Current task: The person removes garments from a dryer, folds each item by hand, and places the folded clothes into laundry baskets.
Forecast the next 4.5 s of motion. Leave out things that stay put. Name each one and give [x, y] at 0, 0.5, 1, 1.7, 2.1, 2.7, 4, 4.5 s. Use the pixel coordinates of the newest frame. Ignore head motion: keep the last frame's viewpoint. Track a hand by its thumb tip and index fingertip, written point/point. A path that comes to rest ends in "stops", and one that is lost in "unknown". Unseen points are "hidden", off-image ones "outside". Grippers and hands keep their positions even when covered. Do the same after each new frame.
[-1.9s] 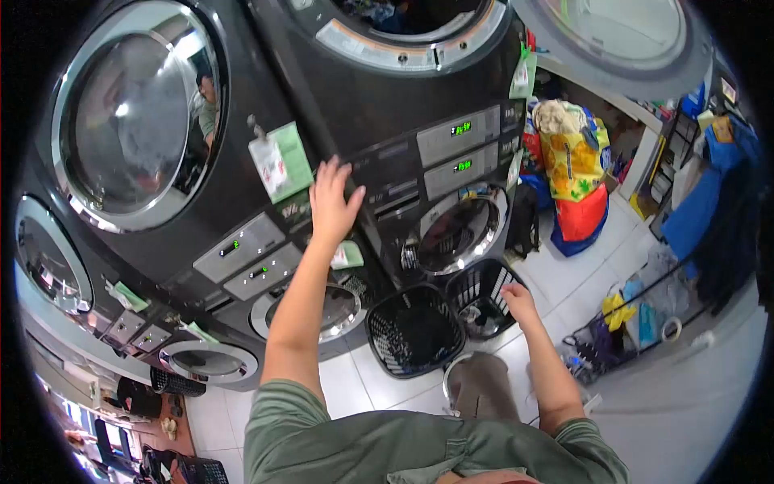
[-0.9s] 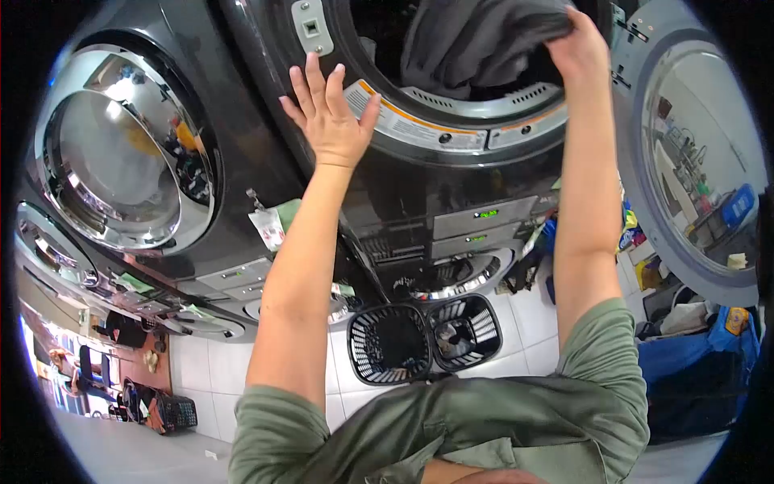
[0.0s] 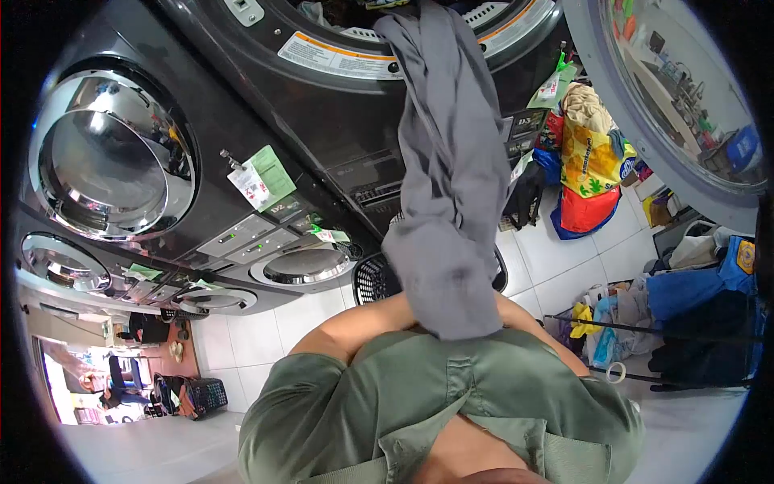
gray pants: [450, 181] [447, 250] [428, 240] [474, 251] [457, 222] [473, 200] [445, 291] [382, 297]
left hand: [443, 247]/[473, 254] [425, 233]/[455, 237] [377, 246]/[379, 247] [374, 268]/[367, 255] [367, 249]/[354, 236] [416, 139]/[436, 126] [444, 306]/[453, 305] [203, 317]/[218, 302]
right hand: [472, 304]/[455, 288] [458, 303]/[451, 296] [465, 225]/[456, 214] [571, 222]/[565, 200] [575, 191]/[580, 176] [504, 137]/[510, 96] [509, 254]/[473, 259] [464, 360]/[431, 343]

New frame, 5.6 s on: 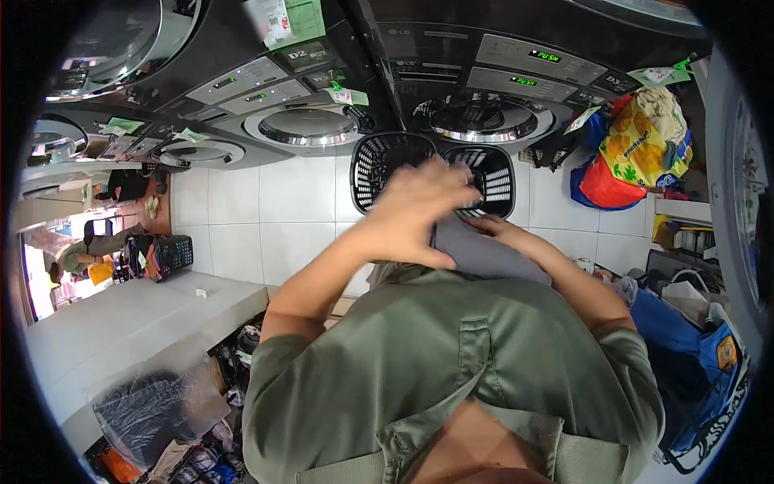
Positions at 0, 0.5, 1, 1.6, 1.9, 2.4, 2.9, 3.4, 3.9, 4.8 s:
gray pants: [484, 252] [405, 157] [393, 165] stops
teal underwear with black waistband: hidden hidden hidden [369, 120] [372, 173] [382, 180] stops
plain black shirt: hidden hidden hidden hidden hidden hidden [602, 216] [581, 140] [514, 199] [464, 136]
left hand: [440, 251]/[455, 194] [368, 179]/[395, 158] [379, 188]/[377, 161] [367, 68]/[384, 72] [359, 166]/[344, 181] [338, 168]/[335, 164] [530, 141]/[542, 119] [421, 77]/[432, 61] [397, 168]/[456, 184] [386, 121]/[386, 111]
right hand: [478, 243]/[472, 216] [453, 136]/[466, 103] unknown

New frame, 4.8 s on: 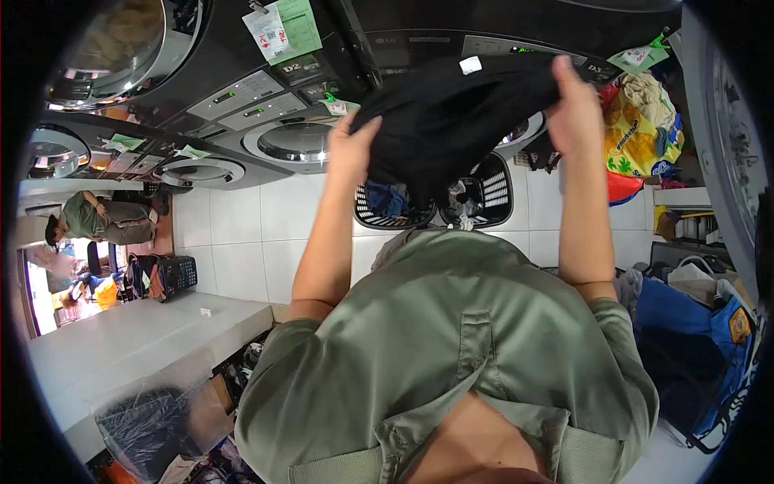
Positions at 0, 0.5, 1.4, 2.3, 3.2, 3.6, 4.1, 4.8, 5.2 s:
plain black shirt: [447, 121] [458, 193] [444, 229] [412, 196] [393, 175] stops
black shorts: hidden hidden hidden hidden hidden hidden [633, 112] [518, 170] [423, 181]
black graphic T-shirt: hidden hidden hidden hidden hidden hidden outside [552, 28] [552, 28]
left hand: [377, 120]/[377, 111] [272, 170]/[309, 159] [379, 260]/[364, 250] [391, 174]/[396, 173] outside outside [554, 10]/outside [454, 181]/[456, 171] [373, 130]/[394, 136]
right hand: [563, 60]/[543, 72] [651, 183]/[624, 147] [518, 250]/[527, 232] [435, 211]/[432, 183] unknown

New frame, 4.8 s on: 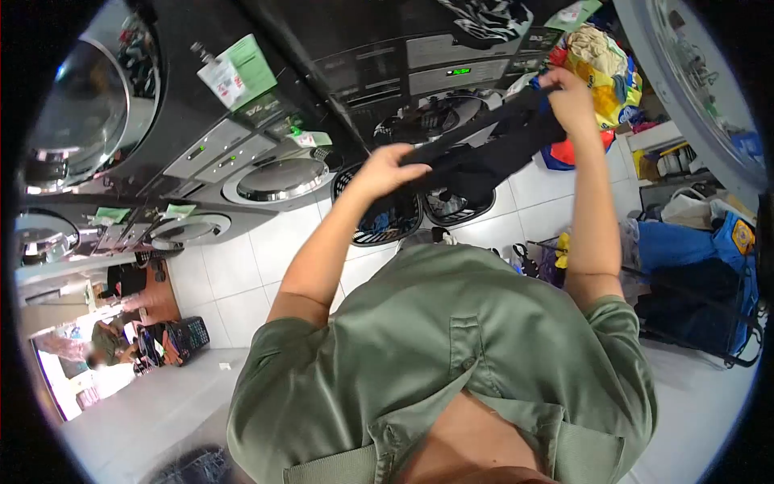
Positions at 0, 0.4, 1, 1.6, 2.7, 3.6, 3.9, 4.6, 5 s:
black shorts: [484, 151] [425, 178] [408, 178] [401, 165] [411, 242] [385, 203] stops
dark underwear with blue trim: outside outside outside outside outside outside outside [341, 172] [317, 196]
small black sock: hidden hidden hidden hidden hidden hidden outside [404, 165] [384, 178]
left hand: [428, 178]/[428, 169] [342, 151]/[364, 152] [396, 146]/[403, 155] [324, 192]/[318, 171] [343, 272]/[340, 268] [376, 141]/[370, 127] [410, 95]/[407, 73] [292, 152]/[309, 142] [301, 182]/[303, 180]
right hand: [543, 97]/[535, 87] [446, 107]/[425, 115] [404, 162]/[404, 129] [420, 129]/[427, 136] [448, 220]/[456, 214] unknown

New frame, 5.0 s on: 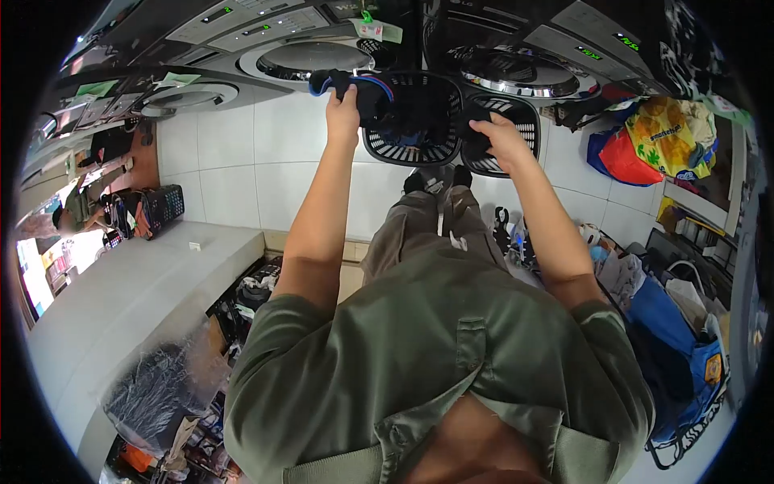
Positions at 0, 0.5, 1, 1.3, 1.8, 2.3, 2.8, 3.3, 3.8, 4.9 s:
dark underwear with blue trim: [357, 97] [384, 115] [414, 139] [414, 139] [414, 139] [414, 139] [414, 139] [414, 139] [414, 139] hidden
small black sock: [476, 133] [493, 130] [497, 128] hidden hidden hidden hidden hidden hidden hidden
black graphic T-shirt: [689, 54] [689, 54] [689, 54] hidden [659, 159] [589, 168] [509, 169] [522, 186] [453, 218] [435, 121]
left hand: [355, 85]/[358, 83] [386, 114]/[382, 114] [358, 141]/[352, 128] [413, 121]/[410, 98] [633, 86]/[642, 44] outside [362, 186]/[355, 171] [295, 107]/[322, 105] [347, 254]/[331, 227] [420, 120]/[418, 119]
right hand: [472, 124]/[470, 121] [484, 152]/[490, 150] [516, 175]/[522, 170] unknown

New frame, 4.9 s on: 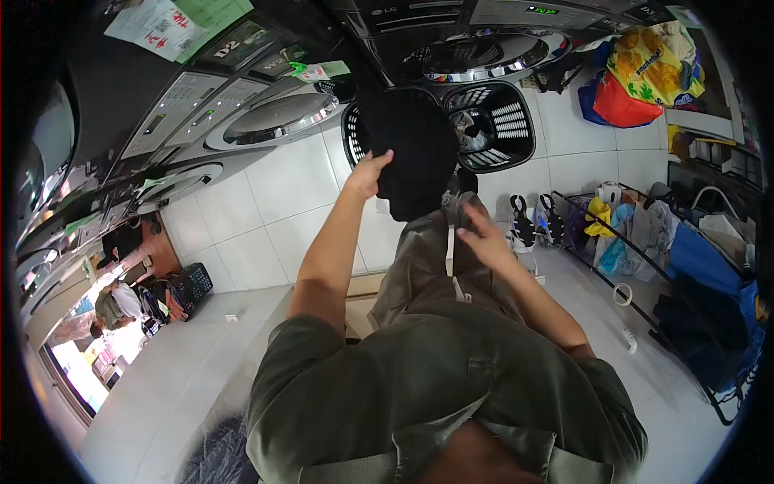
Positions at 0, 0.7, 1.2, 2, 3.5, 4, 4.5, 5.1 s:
slate blue underwear with black waistband: hidden hidden hidden hidden hidden hidden [473, 166] [368, 223]
left hand: [393, 152]/[393, 149] [414, 139]/[400, 111] [418, 171]/[406, 150] [453, 115]/[460, 106] [381, 135]/[356, 116] unknown

